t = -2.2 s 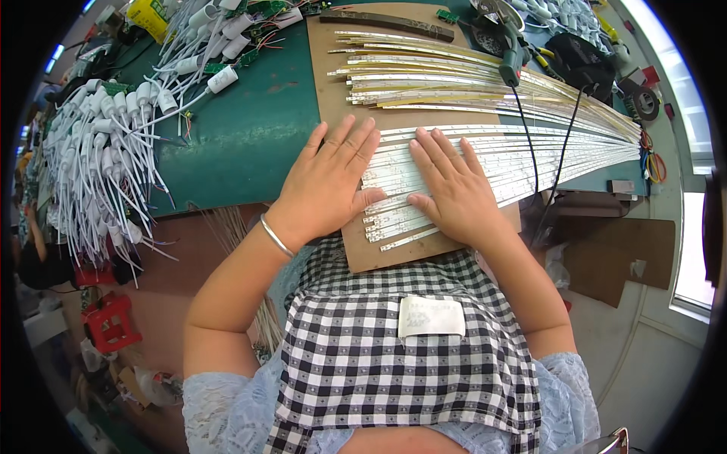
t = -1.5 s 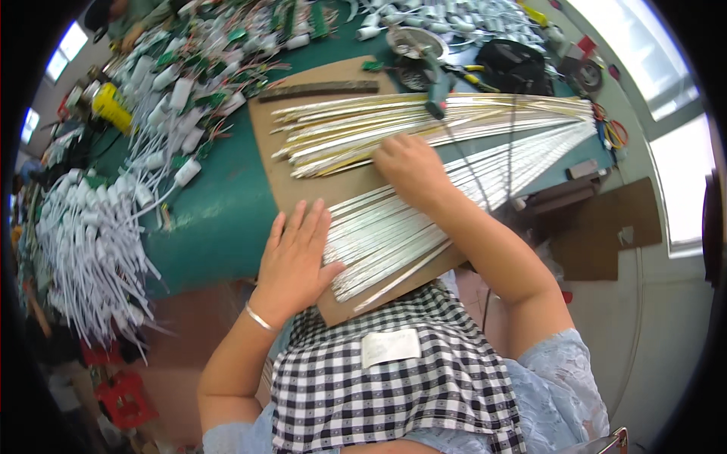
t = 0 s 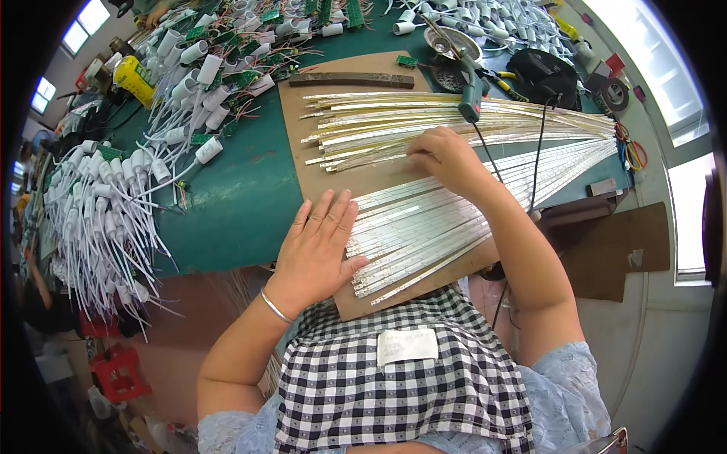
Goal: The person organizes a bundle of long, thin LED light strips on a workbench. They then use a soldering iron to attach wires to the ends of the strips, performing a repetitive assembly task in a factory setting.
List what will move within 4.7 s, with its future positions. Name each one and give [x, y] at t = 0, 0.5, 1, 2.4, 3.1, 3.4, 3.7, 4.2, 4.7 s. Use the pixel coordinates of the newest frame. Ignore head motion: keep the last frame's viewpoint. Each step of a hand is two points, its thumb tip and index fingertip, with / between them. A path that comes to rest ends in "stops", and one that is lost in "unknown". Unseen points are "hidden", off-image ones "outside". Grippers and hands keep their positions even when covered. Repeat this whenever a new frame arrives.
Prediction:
dark metal bar: [351, 79] [351, 79] [351, 79] [351, 79] [351, 79] [351, 79] [349, 77] [346, 64] [379, 160]
long white LED strip: [437, 151] [427, 169] [418, 165] hidden [436, 163] [436, 163] [436, 163] [436, 163] hidden
left hand: [362, 260]/[352, 204] [364, 261]/[352, 204] [369, 259]/[356, 205] [391, 244]/[372, 188] [388, 255]/[366, 191] [383, 262]/[365, 195] [390, 267]/[369, 197] [391, 267]/[366, 198] [384, 264]/[363, 197]
right hand: [413, 158]/[416, 153] [412, 173]/[412, 169] [410, 161]/[408, 157] [418, 192]/[411, 167] [386, 214]/[391, 174] [388, 157]/[389, 133] [360, 85]/[360, 69] [377, 82]/[381, 64] [406, 180]/[412, 165]

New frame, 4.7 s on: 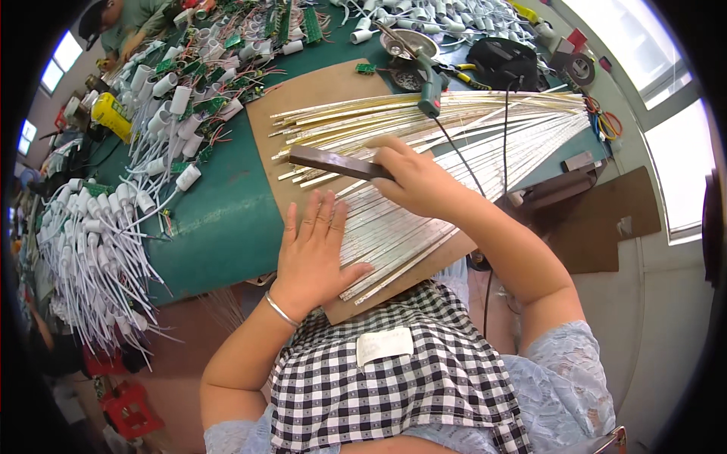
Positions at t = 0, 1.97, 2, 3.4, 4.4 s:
dark metal bar: [350, 167] [393, 228] stops
long white LED strip: hidden [459, 135] [462, 134] [468, 136] [458, 151]
left hand: [368, 267]/[340, 204] [346, 281]/[311, 216] [346, 282]/[311, 217] [346, 282]/[307, 219] [344, 283]/[303, 222]
right hand: [379, 182]/[384, 167] [508, 111]/[508, 105] [508, 111]/[510, 105] [561, 95]/[557, 89] [559, 132]/[549, 119]

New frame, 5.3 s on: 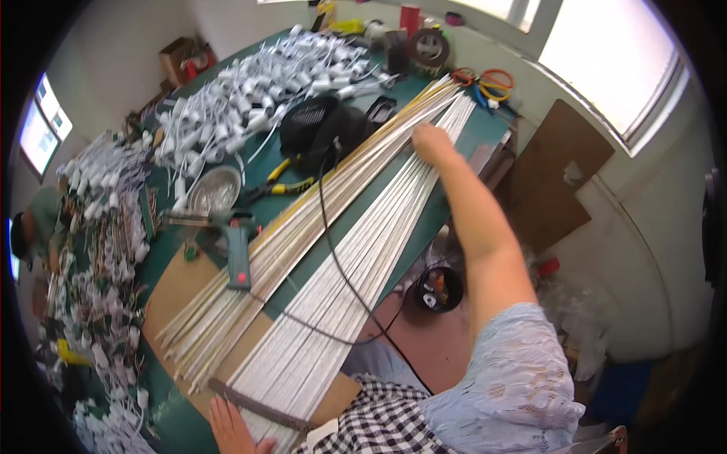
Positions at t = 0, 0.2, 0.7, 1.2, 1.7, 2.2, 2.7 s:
left hand: [276, 439]/[227, 402] [277, 438]/[228, 401] [277, 424]/[228, 388] [254, 428]/[214, 396] [307, 453]/[286, 421] [303, 450]/[279, 417] [100, 367]/[83, 351]
right hand: [416, 139]/[416, 136] [420, 144]/[423, 138] [288, 234]/[285, 212] [256, 332]/[252, 311] [288, 384]/[266, 358] [268, 386]/[251, 359] [281, 391]/[262, 363]

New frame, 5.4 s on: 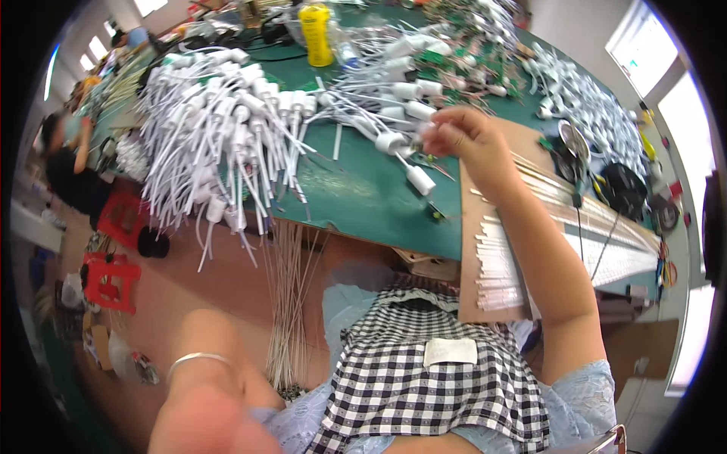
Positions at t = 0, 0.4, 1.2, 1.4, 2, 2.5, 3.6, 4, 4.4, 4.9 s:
green soldering gun: [579, 176] [579, 176] [592, 171] [652, 216] [569, 351] [548, 366] [533, 375] [533, 376] [537, 373] [558, 302]
white end cap with wire and circuit board: [428, 133] [436, 220] [426, 232] [427, 235] [427, 273] stops
left hand: outside [479, 255]/[478, 229] [473, 267]/[473, 261] [471, 278]/[473, 272] [463, 321]/[469, 317] [461, 316]/[467, 315] stops
right hand: [438, 127]/[429, 120] [483, 242]/[480, 233] [585, 178]/[582, 185] [632, 210]/[641, 214] [537, 371]/[545, 343] [521, 377]/[520, 370] [524, 372]/[515, 366] [521, 371]/[512, 365] [522, 375]/[515, 360] [529, 325]/[530, 288]

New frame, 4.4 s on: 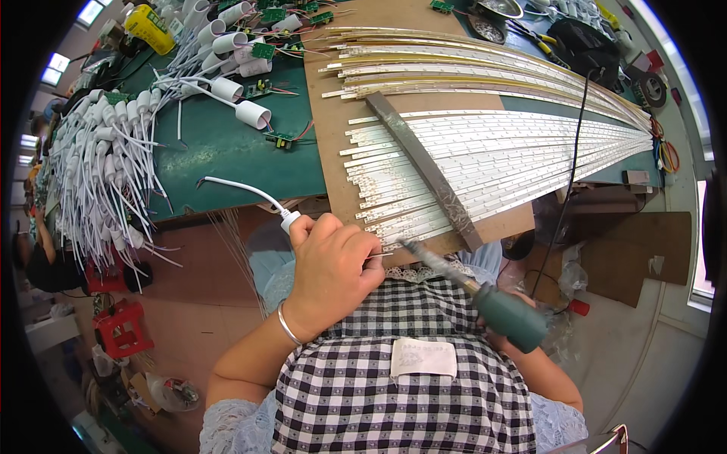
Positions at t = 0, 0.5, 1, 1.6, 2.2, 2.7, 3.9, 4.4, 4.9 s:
green soldering gun: [509, 317] [508, 219] [487, 224] [484, 223] [481, 222] [481, 223] [505, 318] [535, 303] [484, 237]
right hand: [489, 319]/[482, 295] [459, 264]/[459, 201] [437, 268]/[439, 203] [440, 265]/[438, 204] [436, 268]/[436, 205] [433, 270]/[432, 208] [479, 328]/[478, 310] [490, 311]/[487, 285] [438, 273]/[450, 200]

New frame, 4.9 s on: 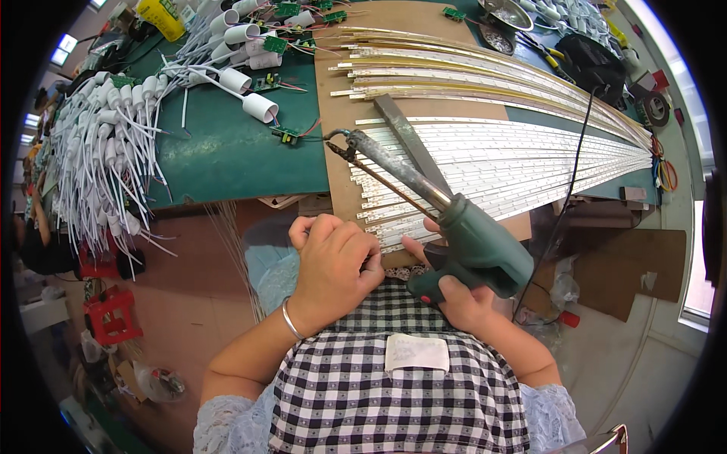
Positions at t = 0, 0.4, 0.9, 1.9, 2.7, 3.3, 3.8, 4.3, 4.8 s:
green soldering gun: [485, 244] [481, 247] [523, 318] [529, 317] [543, 281] [531, 281] [519, 292] [521, 299] [512, 321]
white end cap with wire and circuit board: [260, 108] [260, 108] [260, 108] [260, 108] [260, 108] [264, 125] [300, 224] stops
left hand: [369, 256]/[370, 254] [370, 257]/[370, 254] [372, 258]/[373, 255] [371, 258]/[373, 254] [364, 242]/[364, 239] [316, 165]/[312, 162] [351, 266]/[353, 264] [361, 279]/[356, 268] [365, 274]/[371, 267]
right hand: [436, 277]/[450, 206] [434, 280]/[450, 207] [484, 327]/[482, 318] [492, 331]/[485, 318] [507, 306]/[503, 266] [496, 302]/[492, 265] [482, 318]/[478, 279] [484, 321]/[481, 285] [479, 335]/[477, 309]

